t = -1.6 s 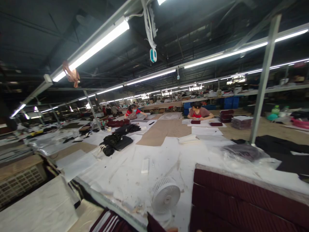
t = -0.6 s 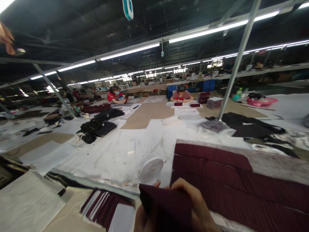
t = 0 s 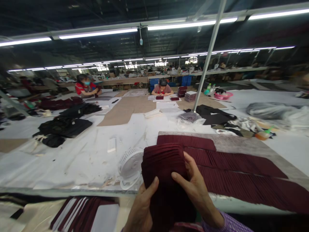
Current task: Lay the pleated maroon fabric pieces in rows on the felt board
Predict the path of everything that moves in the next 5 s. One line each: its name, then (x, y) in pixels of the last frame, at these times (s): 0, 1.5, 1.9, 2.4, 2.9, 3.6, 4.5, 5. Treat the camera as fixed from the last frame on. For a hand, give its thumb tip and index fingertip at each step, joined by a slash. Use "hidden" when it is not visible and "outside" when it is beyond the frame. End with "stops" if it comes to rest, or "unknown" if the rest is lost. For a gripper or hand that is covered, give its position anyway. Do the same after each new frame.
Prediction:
stack of maroon fabric pieces: (167, 184) (178, 188) (177, 186) (176, 183) (174, 182) stops
left hand: (158, 176)/(154, 165) (172, 178)/(168, 161) (172, 177)/(168, 161) (172, 175)/(168, 160) (169, 174)/(166, 160) (153, 164)/(167, 160) unknown
right hand: (174, 171)/(179, 154) (187, 180)/(187, 171) (187, 177)/(185, 174) (187, 173)/(184, 173) (186, 174)/(187, 163) (184, 174)/(179, 167) stops

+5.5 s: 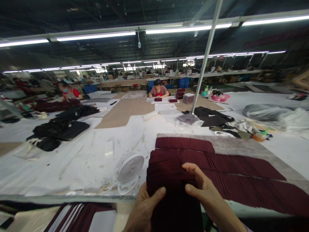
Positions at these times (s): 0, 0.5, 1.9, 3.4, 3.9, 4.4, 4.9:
right hand: (185, 183)/(182, 167) (182, 185)/(182, 176) (180, 180)/(176, 171) (180, 182)/(175, 173) (184, 184)/(181, 171) (182, 180)/(177, 171) (184, 181)/(181, 168)

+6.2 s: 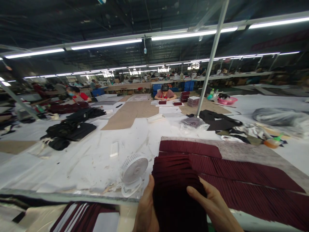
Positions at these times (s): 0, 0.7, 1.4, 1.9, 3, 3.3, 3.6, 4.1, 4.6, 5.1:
left hand: (153, 174)/(164, 164) (167, 184)/(162, 169) (169, 185)/(167, 172) (169, 186)/(167, 173) (172, 183)/(169, 169) (171, 186)/(171, 174) (172, 192)/(173, 183) (168, 181)/(165, 166) (149, 161)/(161, 158) (148, 160)/(160, 157)
right hand: (186, 185)/(180, 177) (184, 182)/(182, 172) (184, 179)/(181, 172) (190, 183)/(190, 171) (187, 180)/(185, 175) (189, 181)/(191, 167) (188, 183)/(186, 170) (182, 184)/(181, 186) (183, 188)/(181, 189) (183, 189)/(180, 189)

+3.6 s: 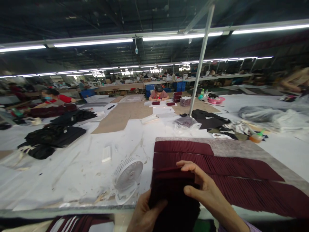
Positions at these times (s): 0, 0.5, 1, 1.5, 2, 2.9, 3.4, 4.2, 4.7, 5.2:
stack of maroon fabric pieces: (174, 198) (171, 193) (169, 195) (169, 195) (175, 198) (171, 205) (184, 189) (193, 160) (185, 165) (183, 169)
small bunch of maroon fabric pieces: hidden hidden hidden hidden hidden hidden (223, 231) (226, 178) (210, 151) (205, 150)
left hand: (168, 198)/(169, 187) (164, 186)/(160, 169) (143, 167)/(156, 162) (142, 166)/(154, 161) (167, 201)/(161, 177) (167, 200)/(161, 189) (183, 182)/(175, 174) (189, 155)/(184, 152) (182, 165)/(177, 163) (180, 167)/(175, 165)
right hand: (184, 187)/(181, 172) (178, 187)/(177, 189) (179, 192)/(177, 192) (179, 193)/(176, 193) (182, 191)/(178, 188) unknown

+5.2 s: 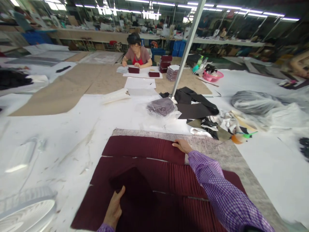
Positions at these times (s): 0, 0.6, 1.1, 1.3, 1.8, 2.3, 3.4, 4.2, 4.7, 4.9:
stack of maroon fabric pieces: (132, 187) (132, 189) (132, 189) (132, 189) (133, 189) (132, 187) (152, 191) (193, 160) (185, 153) (185, 153)
small bunch of maroon fabric pieces: (174, 151) (174, 152) (173, 151) (174, 151) (173, 152) (172, 151) (166, 149) stops
left hand: (127, 186)/(124, 179) (127, 185)/(124, 178) (127, 186)/(125, 179) (127, 186)/(126, 179) (127, 186)/(125, 179) (128, 187)/(125, 180) (146, 187)/(147, 179) (121, 176)/(117, 165) (120, 174)/(116, 163) unknown
right hand: (173, 144)/(174, 144) (172, 144)/(173, 143) (171, 144)/(173, 143) (171, 144)/(172, 143) (171, 143)/(173, 140) (165, 149)/(165, 142) (157, 184)/(151, 176) (186, 151)/(184, 151) (175, 142)/(177, 143) (175, 144)/(178, 145)

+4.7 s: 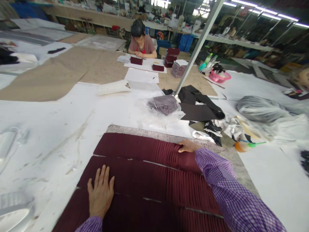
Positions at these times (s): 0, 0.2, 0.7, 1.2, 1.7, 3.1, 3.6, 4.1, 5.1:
right hand: (176, 146)/(178, 147) (176, 148)/(178, 149) (176, 147)/(178, 146) (177, 157)/(171, 157) (184, 162)/(177, 161) (196, 151)/(198, 150) (196, 152)/(198, 151) (195, 152)/(197, 152) (187, 153)/(186, 150)

